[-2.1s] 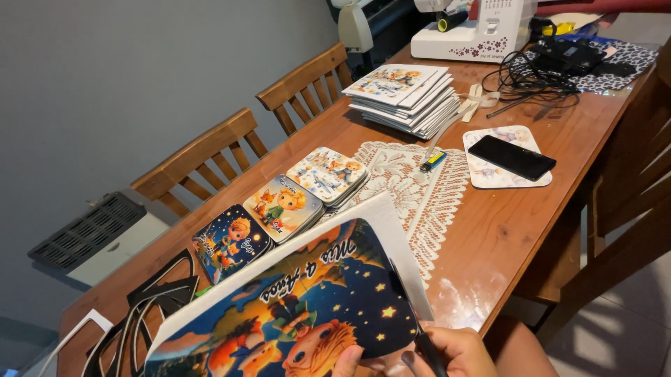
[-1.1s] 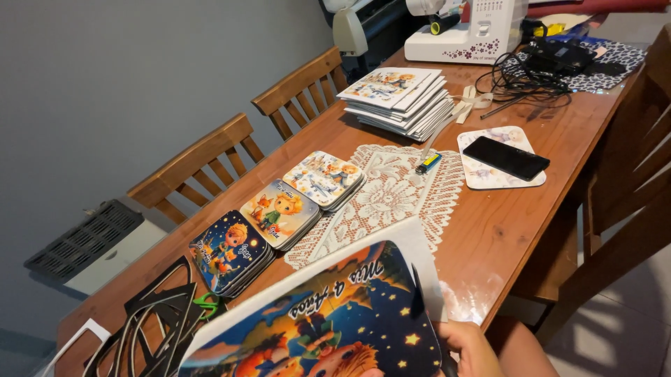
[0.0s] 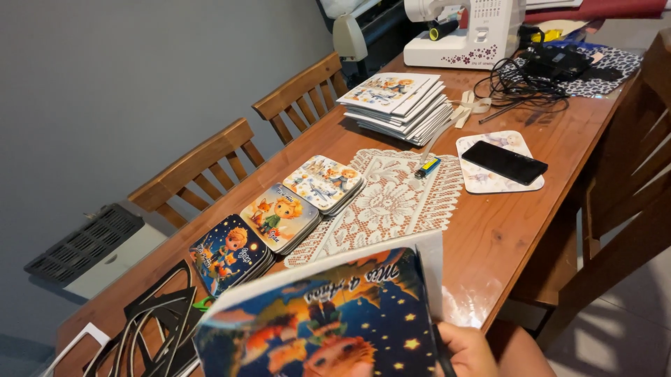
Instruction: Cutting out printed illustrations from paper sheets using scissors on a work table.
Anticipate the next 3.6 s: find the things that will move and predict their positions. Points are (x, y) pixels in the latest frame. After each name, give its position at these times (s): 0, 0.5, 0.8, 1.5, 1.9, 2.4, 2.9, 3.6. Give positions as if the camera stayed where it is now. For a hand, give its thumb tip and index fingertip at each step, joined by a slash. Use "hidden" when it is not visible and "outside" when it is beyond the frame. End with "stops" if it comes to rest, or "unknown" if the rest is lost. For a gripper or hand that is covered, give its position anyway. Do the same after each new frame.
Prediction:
black-handled scissors: (436, 333) (440, 318) (436, 317) (423, 326) (428, 323) (415, 342) (415, 342) (422, 342)
dark blue illustrated sheet: (320, 325) (323, 324) (317, 323) (282, 288) (289, 297) (262, 290) (266, 290) (293, 297)
left hand: (364, 356)/(359, 347) (366, 354)/(361, 347) (358, 350)/(352, 344) (286, 325)/(292, 319) (304, 333)/(303, 327) (284, 343)/(276, 331) (281, 344)/(278, 346) (306, 351)/(293, 328)
right hand: (396, 357)/(393, 335) (406, 336)/(400, 320) (407, 333)/(405, 345) (406, 352)/(420, 365) (411, 357)/(415, 361) (400, 369)/outside (401, 373)/outside (406, 369)/outside

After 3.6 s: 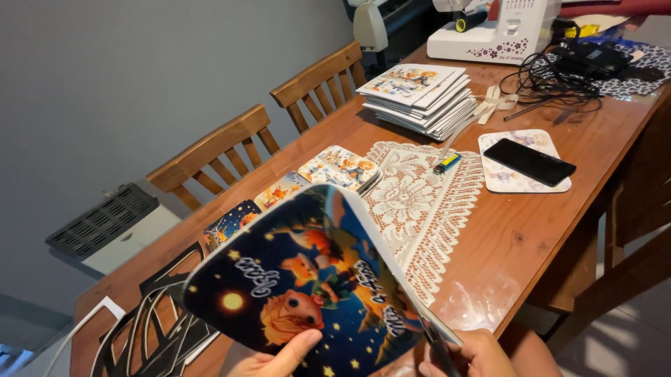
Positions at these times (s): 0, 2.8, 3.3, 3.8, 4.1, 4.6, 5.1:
black-handled scissors: (434, 337) (464, 338) (459, 323) (445, 313) (436, 298) (439, 274) (448, 287)
dark blue illustrated sheet: (306, 285) hidden hidden (363, 320) (342, 322) (189, 279) (212, 233)
right hand: (417, 363)/(434, 372) (411, 352)/(401, 326) (420, 340)/(408, 318) (431, 337)/(441, 352) (425, 334)/(459, 345) (428, 299)/(438, 316) (434, 316)/(442, 323)

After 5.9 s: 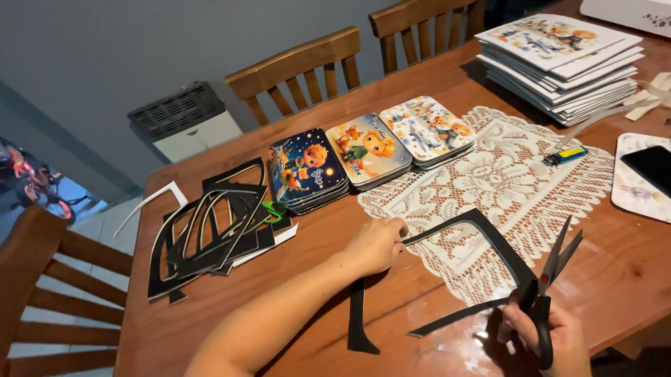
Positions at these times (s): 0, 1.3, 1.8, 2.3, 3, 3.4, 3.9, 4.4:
black-handled scissors: (539, 293) (525, 291) (519, 291) (524, 294) (523, 296) (523, 302) stops
dark blue illustrated sheet: (306, 164) (309, 163) (312, 161) (320, 158) (319, 151) (317, 151) stops
black and white border offcut: (430, 232) (227, 195) stops
left hand: (400, 242)/(405, 236) (280, 151)/(285, 164) (284, 148)/(296, 160) (335, 177)/(307, 141) (320, 178)/(326, 164) (331, 197)/(331, 175) (327, 194)/(327, 171) (306, 185)/(323, 176)
right hand: (505, 308)/(505, 325) (494, 309)/(501, 320) (490, 309)/(490, 311) (494, 311)/(498, 324) (493, 313)/(496, 322) stops

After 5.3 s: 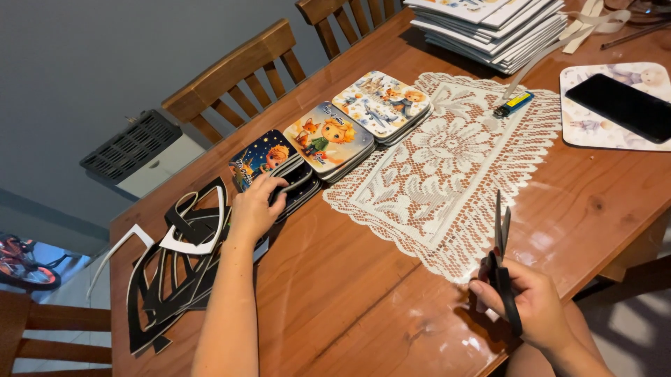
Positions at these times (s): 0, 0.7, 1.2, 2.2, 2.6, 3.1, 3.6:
left hand: (283, 193)/(286, 186) (288, 201)/(291, 190) (309, 226)/(310, 212) (341, 155)/(353, 149) (346, 163)/(352, 146) (352, 167)/(354, 151) (355, 173)/(360, 164)

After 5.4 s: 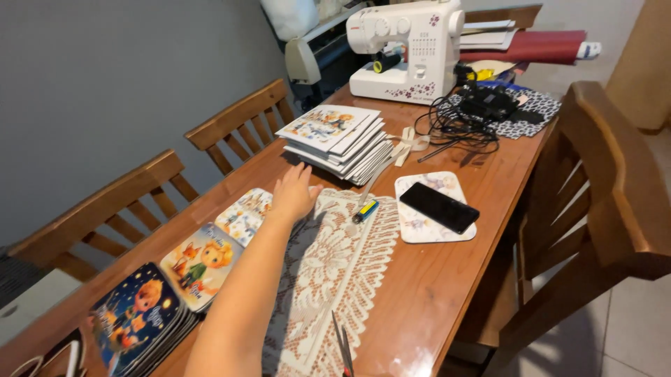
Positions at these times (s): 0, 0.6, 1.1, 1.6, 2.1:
black-handled scissors: hidden hidden (399, 350) outside (495, 366)
white illustrated sheet: (324, 127) (322, 126) (374, 250) (375, 319) (406, 339)
left hand: (320, 186)/(308, 167) (311, 167)/(315, 142) (367, 319)/(362, 315) (315, 334)/(303, 317) (327, 364)/(316, 343)

